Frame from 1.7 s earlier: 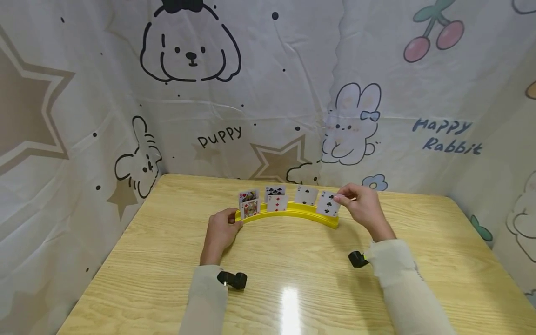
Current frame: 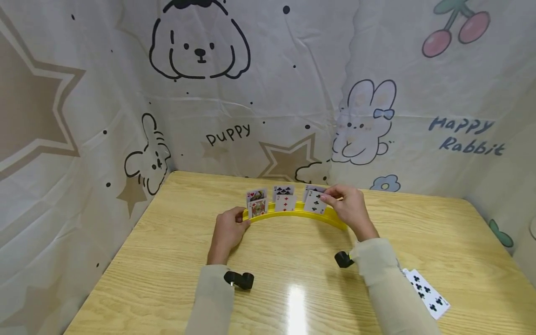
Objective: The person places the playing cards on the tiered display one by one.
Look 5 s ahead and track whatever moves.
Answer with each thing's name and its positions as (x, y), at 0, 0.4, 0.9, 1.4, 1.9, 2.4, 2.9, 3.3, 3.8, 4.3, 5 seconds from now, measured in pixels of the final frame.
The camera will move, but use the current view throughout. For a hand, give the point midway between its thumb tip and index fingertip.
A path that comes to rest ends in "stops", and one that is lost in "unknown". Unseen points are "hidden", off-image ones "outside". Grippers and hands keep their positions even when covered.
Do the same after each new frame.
eight of clubs playing card: (428, 294) (428, 294) (428, 294) (428, 294) (428, 294) (428, 294) (428, 294) (428, 294) (428, 294) (428, 294) (451, 306)
right hand: (321, 196) (319, 199) (319, 202) (335, 207) (348, 214) (365, 225) (379, 237) (390, 245) (402, 254) (410, 264) (409, 268)

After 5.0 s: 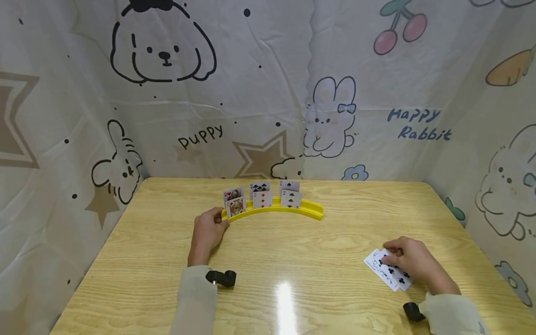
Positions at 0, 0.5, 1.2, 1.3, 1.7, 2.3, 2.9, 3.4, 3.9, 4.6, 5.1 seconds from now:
eight of clubs playing card: (395, 271) (395, 271) (399, 277) (399, 277) (396, 267) (384, 249) (367, 231) (354, 221) (343, 209) (328, 196) (320, 193)
right hand: (379, 250) (379, 252) (380, 253) (382, 253) (386, 245) (380, 230) (367, 217) (357, 209) (347, 200) (333, 188) (325, 186)

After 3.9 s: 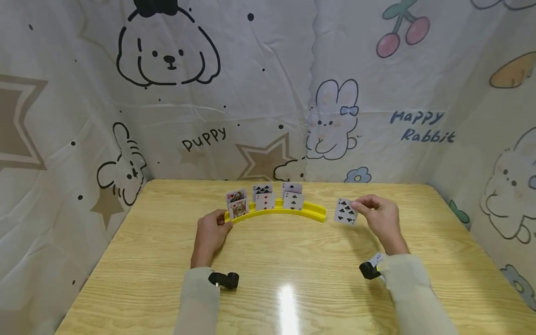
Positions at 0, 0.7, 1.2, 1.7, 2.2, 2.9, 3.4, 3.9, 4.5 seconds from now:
eight of clubs playing card: (346, 211) (331, 198) (323, 196) (318, 195) stops
right hand: (350, 202) (336, 190) (327, 187) (323, 187) (321, 190) (325, 195) (341, 205) (354, 217) (374, 236)

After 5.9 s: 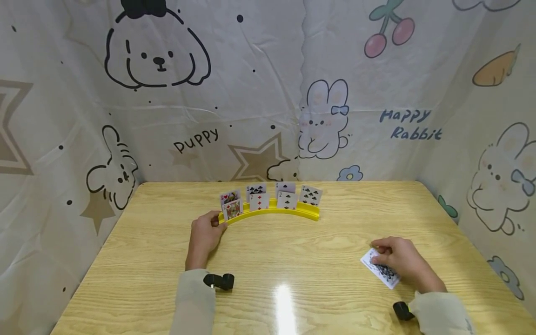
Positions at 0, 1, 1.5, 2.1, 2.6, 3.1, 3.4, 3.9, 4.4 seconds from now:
joker playing card: (382, 269) (383, 275) (384, 278) (385, 267) (378, 253) (374, 235) (367, 232) (357, 228) (349, 223)
right hand: (367, 250) (369, 253) (369, 254) (373, 245) (374, 234) (372, 221) (367, 219) (362, 217) (354, 214)

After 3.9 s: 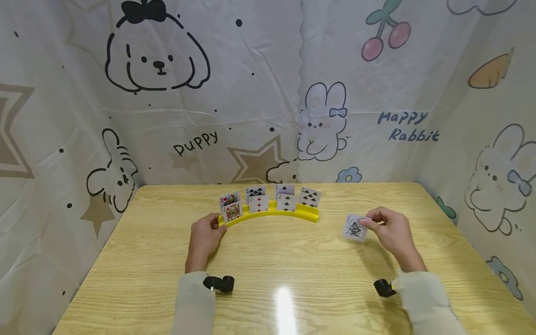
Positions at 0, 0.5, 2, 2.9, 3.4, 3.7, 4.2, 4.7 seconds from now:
joker playing card: (355, 227) (348, 224) (328, 212) (316, 209) (312, 206) stops
right hand: (361, 218) (353, 215) (333, 207) (321, 203) (317, 201) (315, 200) (314, 201) (313, 205)

